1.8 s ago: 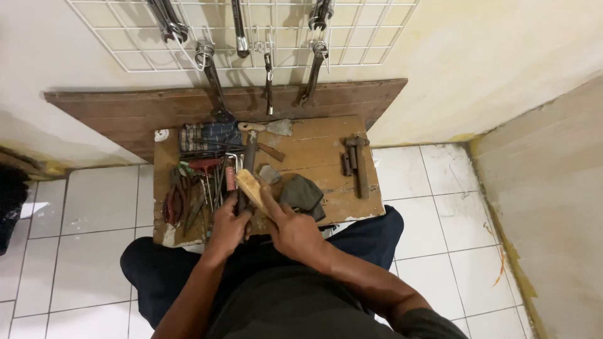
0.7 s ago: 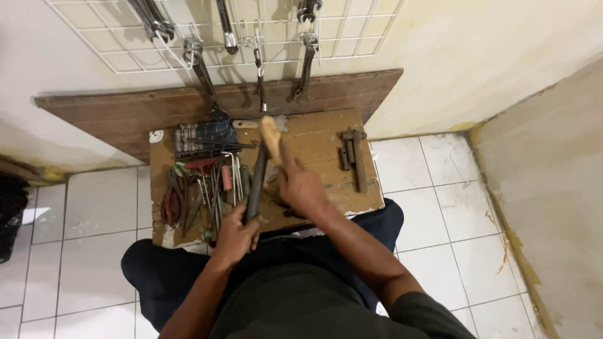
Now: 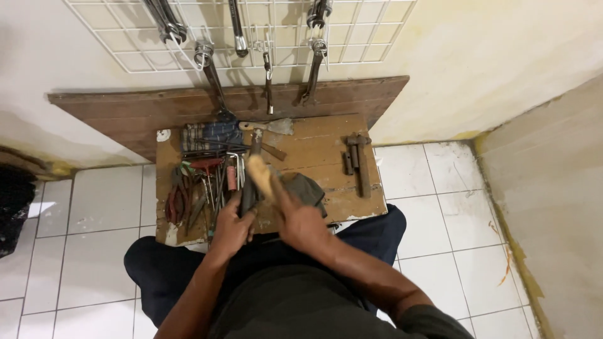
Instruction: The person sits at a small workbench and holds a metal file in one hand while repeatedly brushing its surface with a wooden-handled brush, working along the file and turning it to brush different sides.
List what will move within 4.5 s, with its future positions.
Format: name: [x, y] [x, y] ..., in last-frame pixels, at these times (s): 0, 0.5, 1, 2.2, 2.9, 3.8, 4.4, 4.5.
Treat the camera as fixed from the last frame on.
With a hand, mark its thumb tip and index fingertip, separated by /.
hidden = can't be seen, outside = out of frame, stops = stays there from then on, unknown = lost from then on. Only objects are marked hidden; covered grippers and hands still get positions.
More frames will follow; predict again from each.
dark metal file: [250, 188] [246, 192] [246, 190] [243, 177] [257, 185] [257, 189] [256, 186] [249, 188]
wooden-handled brush: [267, 186] [260, 195] [260, 194] [263, 161] [274, 146] [273, 154] [271, 147] [262, 176]
left hand: [253, 211]/[247, 192] [249, 214]/[250, 207] [250, 213]/[251, 207] [251, 194]/[248, 186] [262, 209]/[258, 197] [263, 213]/[258, 200] [262, 211]/[255, 199] [254, 211]/[249, 198]
right hand: [275, 210]/[272, 176] [271, 219]/[265, 186] [274, 219]/[266, 184] [273, 190]/[272, 157] [276, 172]/[280, 139] [276, 179]/[279, 147] [275, 170]/[276, 138] [270, 202]/[269, 168]

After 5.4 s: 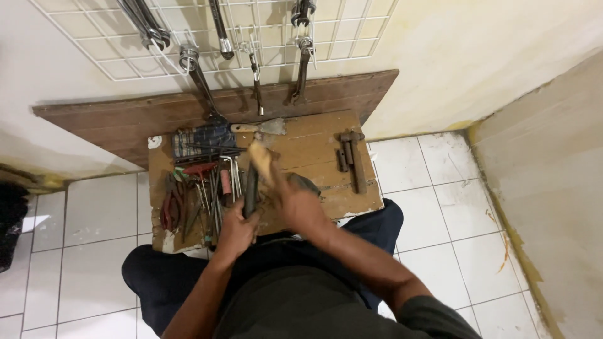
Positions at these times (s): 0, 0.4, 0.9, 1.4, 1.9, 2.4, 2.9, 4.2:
wooden-handled brush: [267, 169] [275, 153] [271, 162] [268, 167] [264, 179] [260, 190] [264, 189] [266, 171]
right hand: [274, 193]/[274, 160] [280, 177]/[282, 147] [275, 189]/[278, 157] [274, 194]/[275, 160] [274, 206]/[271, 171] [270, 215]/[267, 181] [273, 212]/[271, 179] [276, 196]/[275, 162]

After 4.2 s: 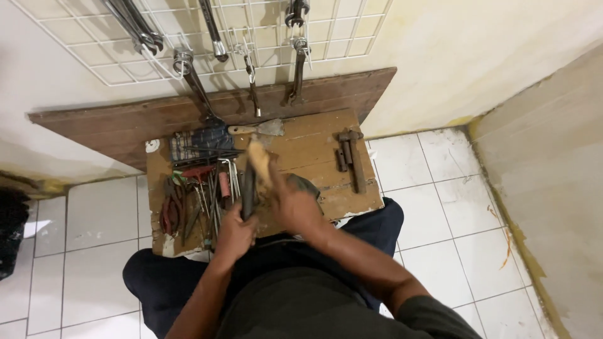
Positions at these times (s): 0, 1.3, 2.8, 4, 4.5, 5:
wooden-handled brush: [264, 169] [276, 136] [265, 167] [272, 145] [283, 165] [263, 168]
left hand: [255, 217]/[250, 207] [267, 220]/[255, 206] [259, 219]/[253, 209] [257, 213]/[257, 206] [255, 210]/[251, 201] [255, 214]/[242, 194]
right hand: [275, 195]/[273, 161] [279, 158]/[283, 125] [273, 192]/[273, 159] [272, 171]/[278, 144] [286, 189]/[287, 158] [270, 194]/[269, 163]

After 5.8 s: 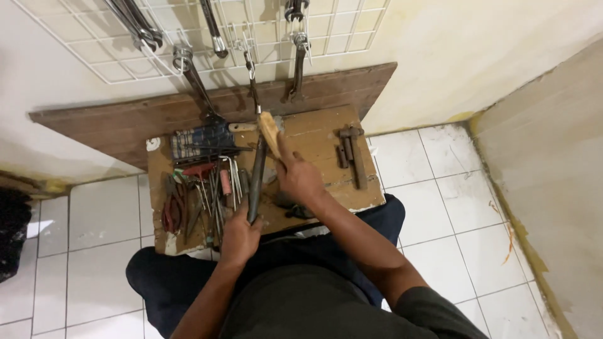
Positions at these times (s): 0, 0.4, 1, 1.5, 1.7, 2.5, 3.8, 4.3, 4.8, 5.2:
dark metal file: [255, 188] [257, 191] [249, 191] [240, 190] [251, 186] [246, 187] [242, 187] [243, 192] [250, 190] [245, 187]
wooden-handled brush: [274, 142] [276, 145] [261, 171] [253, 184] [265, 143] [253, 176] [257, 183] [253, 185] [259, 151] [255, 177]
left hand: [261, 217]/[247, 194] [264, 220]/[250, 199] [254, 216]/[240, 199] [246, 212]/[232, 189] [256, 216]/[245, 198] [250, 209]/[238, 190] [248, 210]/[235, 188] [249, 214]/[236, 192] [258, 214]/[243, 191] [249, 213]/[236, 193]
right hand: [278, 167]/[281, 135] [274, 171]/[280, 154] [273, 196]/[268, 163] [270, 206]/[260, 174] [270, 168]/[270, 133] [269, 206]/[261, 172] [266, 208]/[263, 175] [266, 213]/[259, 179] [268, 177]/[266, 143] [265, 201]/[262, 170]

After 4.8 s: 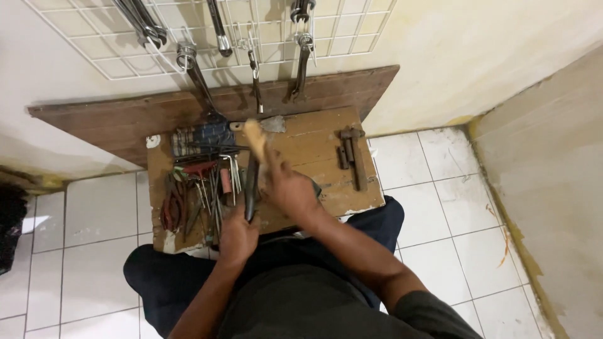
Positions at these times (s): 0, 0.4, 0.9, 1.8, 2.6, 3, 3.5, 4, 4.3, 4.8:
wooden-handled brush: [261, 151] [256, 176] [259, 151] [276, 157] [268, 145] [268, 142] [259, 163] [251, 187] [270, 142] [254, 171]
left hand: [257, 213]/[243, 190] [249, 212]/[236, 192] [252, 210]/[239, 187] [253, 204]/[254, 199] [254, 211]/[247, 198] [252, 208]/[241, 188] [251, 210]/[240, 192] [246, 208]/[236, 191] [251, 207]/[240, 191] [244, 209]/[232, 190]
right hand: [269, 177]/[268, 142] [266, 201]/[263, 169] [266, 182]/[266, 145] [280, 183]/[282, 151] [278, 172]/[274, 143] [278, 176]/[271, 157] [275, 191]/[265, 169] [263, 210]/[256, 178] [282, 162]/[275, 135] [268, 194]/[262, 164]

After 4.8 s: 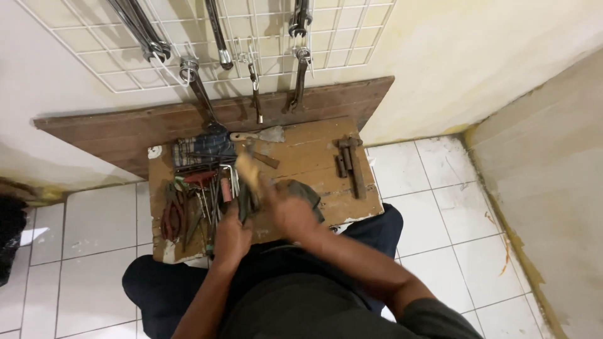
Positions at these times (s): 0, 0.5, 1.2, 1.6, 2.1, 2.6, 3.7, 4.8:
dark metal file: [244, 195] [244, 193] [258, 190] [258, 192] [255, 193] [247, 194] stops
wooden-handled brush: [256, 182] [252, 198] [274, 145] [278, 143] [273, 152] [301, 141] [263, 185] [273, 171]
left hand: [246, 219]/[235, 201] [248, 215]/[236, 198] [259, 220]/[247, 202] [258, 220]/[247, 203] [256, 221]/[246, 202] [249, 215]/[251, 209] [249, 219]/[242, 211] [248, 217]/[249, 209]
right hand: [271, 204]/[264, 175] [262, 219]/[256, 190] [274, 164]/[284, 135] [280, 166]/[284, 133] [283, 171]/[282, 142] [301, 159]/[307, 132] [269, 208]/[268, 176] [278, 197]/[279, 163]

